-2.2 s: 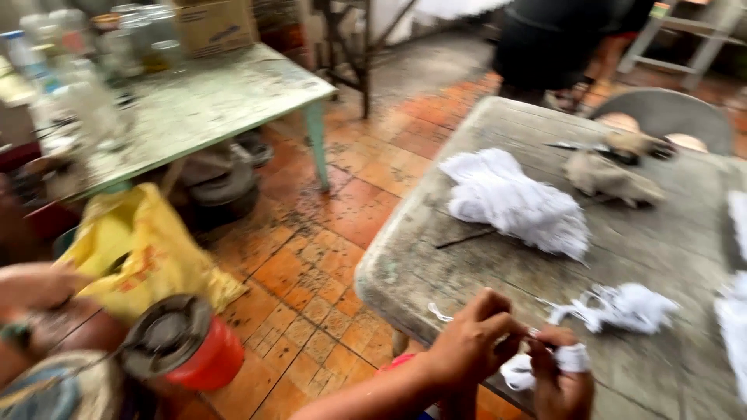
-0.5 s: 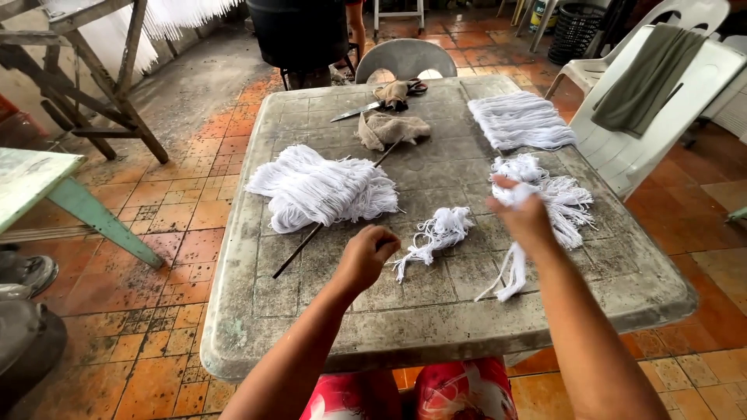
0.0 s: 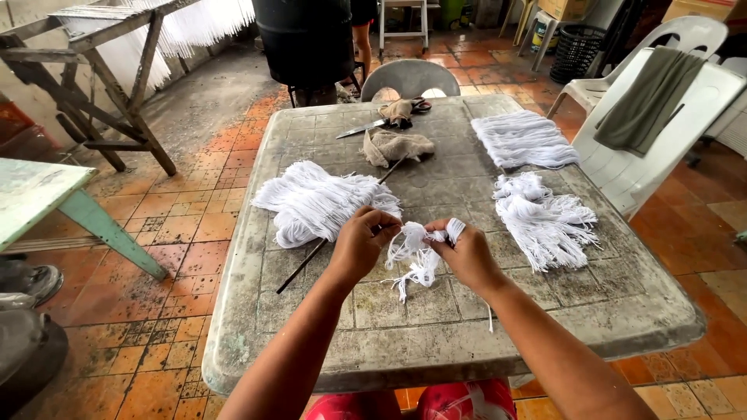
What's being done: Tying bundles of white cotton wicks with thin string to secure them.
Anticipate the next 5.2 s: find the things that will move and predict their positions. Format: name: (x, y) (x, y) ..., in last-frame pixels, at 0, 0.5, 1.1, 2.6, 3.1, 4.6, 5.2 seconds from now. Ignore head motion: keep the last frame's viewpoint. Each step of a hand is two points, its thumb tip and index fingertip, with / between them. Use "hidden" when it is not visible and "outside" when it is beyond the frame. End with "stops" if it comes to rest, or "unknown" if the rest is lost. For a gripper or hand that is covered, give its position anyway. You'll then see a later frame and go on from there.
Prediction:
looped bundle of white wicks: (458, 236) (443, 239) (448, 261) (410, 296) (424, 330) (476, 308) (431, 331)
small tangle of loose white strings: (416, 247) (406, 259) (402, 256) (421, 254) stops
single white string: hidden hidden (354, 233) (377, 285) (366, 297) (385, 290) (302, 332)
left hand: (397, 229)/(397, 224) (399, 239)/(398, 241) (318, 231)/(317, 234) (366, 294)/(364, 314) (300, 291)/(301, 310) (297, 316)/(297, 317) (387, 328)/(391, 313)
right hand: (425, 241)/(423, 228) (412, 242)/(410, 235) (425, 243)/(424, 238) (400, 273)/(402, 279) (442, 280)/(441, 282) (479, 275)/(487, 261) (389, 326)/(397, 298)

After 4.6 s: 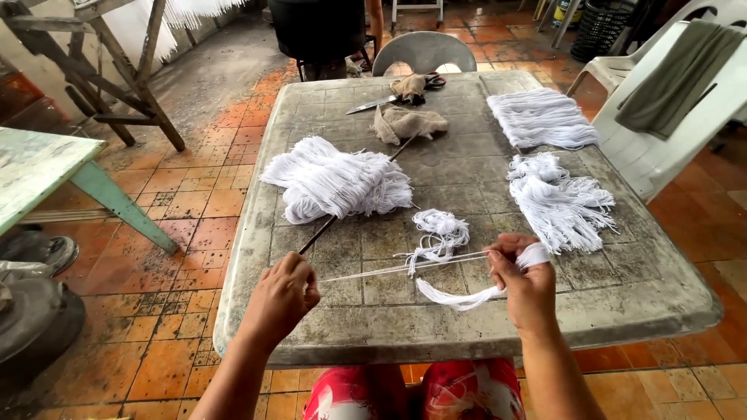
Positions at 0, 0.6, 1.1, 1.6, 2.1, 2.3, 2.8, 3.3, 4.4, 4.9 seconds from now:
looped bundle of white wicks: (490, 288) (445, 310) (432, 313) (437, 306) (435, 305) (423, 312) (545, 287) (446, 226) (449, 238) (460, 239)
small tangle of loose white strings: (439, 232) (439, 232) (439, 232) (439, 232) (439, 232) (439, 232) (439, 232) (422, 236) (409, 233) (440, 218)
single white string: (397, 268) (315, 306) (319, 316) (399, 297) (400, 298) (413, 298) (488, 276) hidden hidden hidden
left hand: (309, 291)/(308, 292) (400, 306)/(403, 291) (408, 332)/(412, 330) (396, 309)/(392, 302) (395, 302)/(390, 309) (399, 303)/(399, 307) (388, 280)/(385, 282) (400, 268)/(400, 266) (351, 233)/(351, 234) (4, 261)/(0, 271)
right hand: (494, 256)/(503, 242) (402, 304)/(411, 275) (403, 305)/(398, 307) (407, 299)/(407, 298) (407, 300)/(407, 301) (438, 283)/(433, 297) (612, 234)/(620, 209) (424, 241)/(425, 227) (426, 218)/(427, 210) (456, 215)/(467, 190)

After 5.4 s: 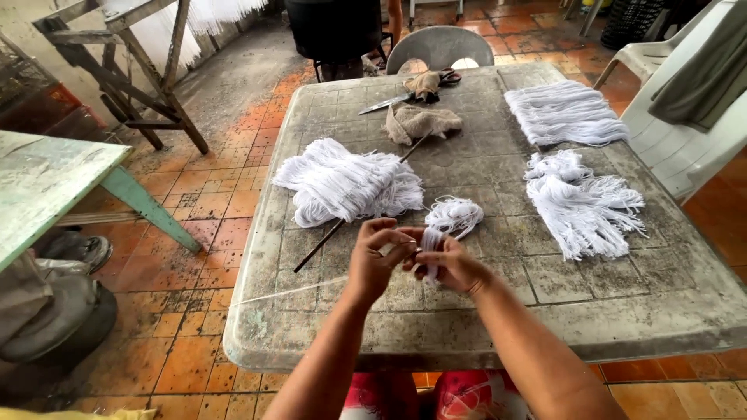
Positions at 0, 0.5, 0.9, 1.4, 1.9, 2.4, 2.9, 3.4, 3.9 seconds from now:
looped bundle of white wicks: (431, 249) (433, 251) (429, 258) (450, 254) (448, 253) (450, 250) (440, 254) (441, 256) (433, 244)
single white string: (309, 287) (326, 287) (377, 253) (364, 274) (373, 267) (363, 260) (363, 269) (349, 247) (311, 292)
left hand: (411, 247)/(407, 244) (385, 238)/(384, 239) (366, 235)/(366, 236) (293, 251)/(291, 252) (357, 300)/(351, 299) (307, 279)/(305, 282) (305, 292)/(299, 293) (279, 283)/(269, 272) (416, 234)/(418, 223)
right hand: (414, 258)/(400, 235) (411, 244)/(410, 247) (408, 268)/(405, 259) (430, 224)/(432, 227) (431, 219)/(431, 224) (422, 221)/(427, 225) (411, 235)/(414, 238) (428, 218)/(433, 225) (398, 242)/(407, 243)

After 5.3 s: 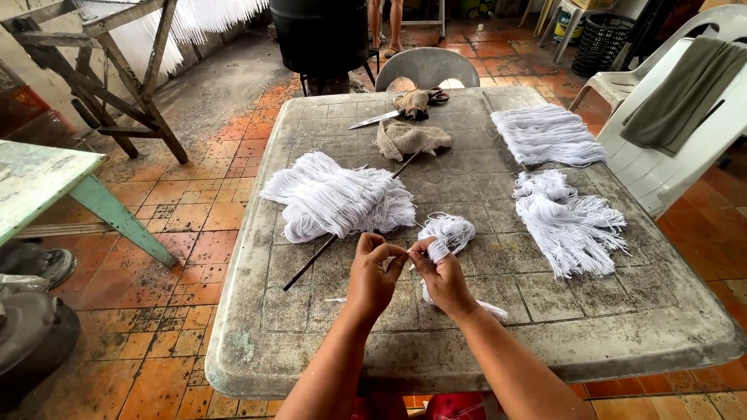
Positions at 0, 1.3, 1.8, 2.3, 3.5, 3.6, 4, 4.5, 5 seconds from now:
looped bundle of white wicks: (439, 266) (423, 284) (500, 251) (444, 245) (454, 253) (457, 255) (410, 274) (416, 268) (428, 272)
small tangle of loose white strings: (448, 231) (448, 231) (448, 231) (406, 250) (434, 252) stops
single white string: hidden hidden hidden hidden hidden (166, 382) (312, 305) (346, 294) (378, 264)
left hand: (404, 255)/(404, 253) (415, 255)/(414, 255) (385, 236)/(395, 237) (371, 230)/(379, 232) unknown
right hand: (410, 253)/(408, 256) (406, 302)/(413, 298) (493, 195)/(501, 182) (416, 241)/(412, 239) (431, 242)/(428, 219) (435, 242)/(433, 204) (390, 284)/(378, 270) (392, 267)/(391, 270) (424, 226)/(422, 228)

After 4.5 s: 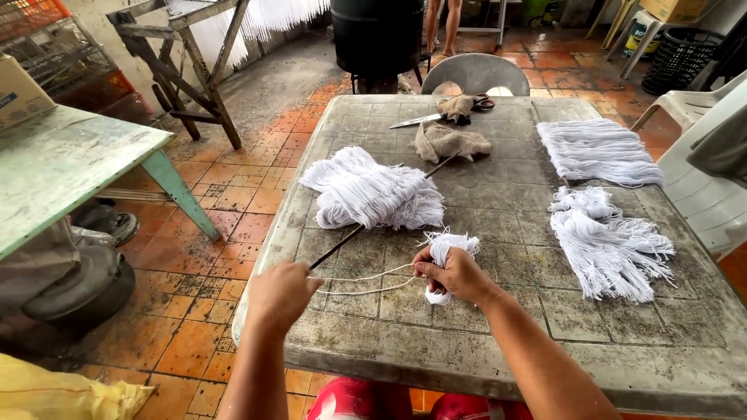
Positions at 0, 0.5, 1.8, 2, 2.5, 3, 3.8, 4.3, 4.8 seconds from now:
looped bundle of white wicks: (439, 268) (452, 275) (455, 279) (468, 273) (445, 267) (447, 263) (447, 263) (450, 268) (440, 278)
single white string: (368, 283) (402, 260) (395, 276) (391, 256) (385, 287) (328, 298) (419, 255) (420, 258) (428, 262)
left hand: (323, 273)/(314, 273) (374, 271)/(377, 274) (347, 296)/(346, 297) (315, 287)/(317, 290) (389, 256)/(393, 242) (418, 258)/(416, 254) (413, 263)/(413, 260) (419, 263)/(417, 266) (417, 259)/(417, 259)
right hand: (415, 264)/(414, 267) (453, 229)/(450, 231) (460, 227)/(456, 234) (481, 223)/(478, 227) (418, 260)/(417, 259) (424, 253)/(420, 256) (420, 259)/(420, 261) (427, 263)/(424, 263) (446, 253)/(446, 270)

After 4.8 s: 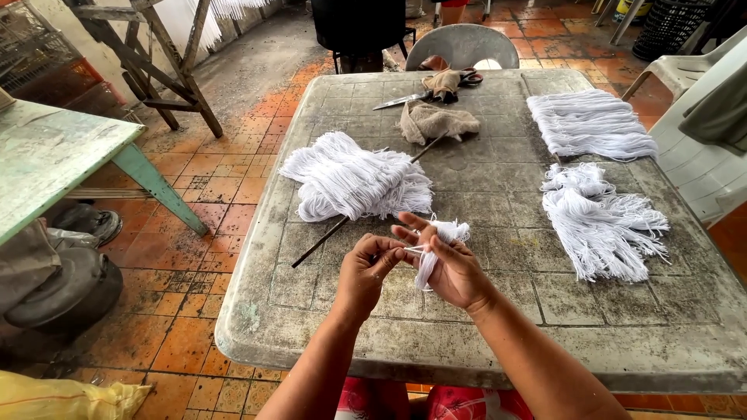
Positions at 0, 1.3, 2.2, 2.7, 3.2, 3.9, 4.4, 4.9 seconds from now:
looped bundle of white wicks: (426, 266) (461, 227) (471, 219) (473, 224) (465, 227) (440, 240) (431, 255) (459, 266)
small tangle of loose white strings: (449, 232) (426, 235) (434, 229) (430, 230) (421, 236) (429, 224) stops
single white string: hidden hidden hidden (409, 247) (325, 238) (218, 270) (374, 266) (367, 270)
left hand: (402, 247)/(403, 247) (394, 210)/(399, 218) (127, 243)/(122, 251) (405, 252)/(400, 248) (217, 233)/(216, 242) (353, 244)/(349, 247) (344, 241)/(336, 241) (311, 297)/(310, 284)
right hand: (431, 239)/(432, 257) (434, 226)/(432, 224) (441, 227)/(445, 211) (436, 226)/(440, 219) (433, 233)/(436, 227) (418, 245)/(406, 238) (408, 258)/(404, 260) (430, 249)/(433, 254)

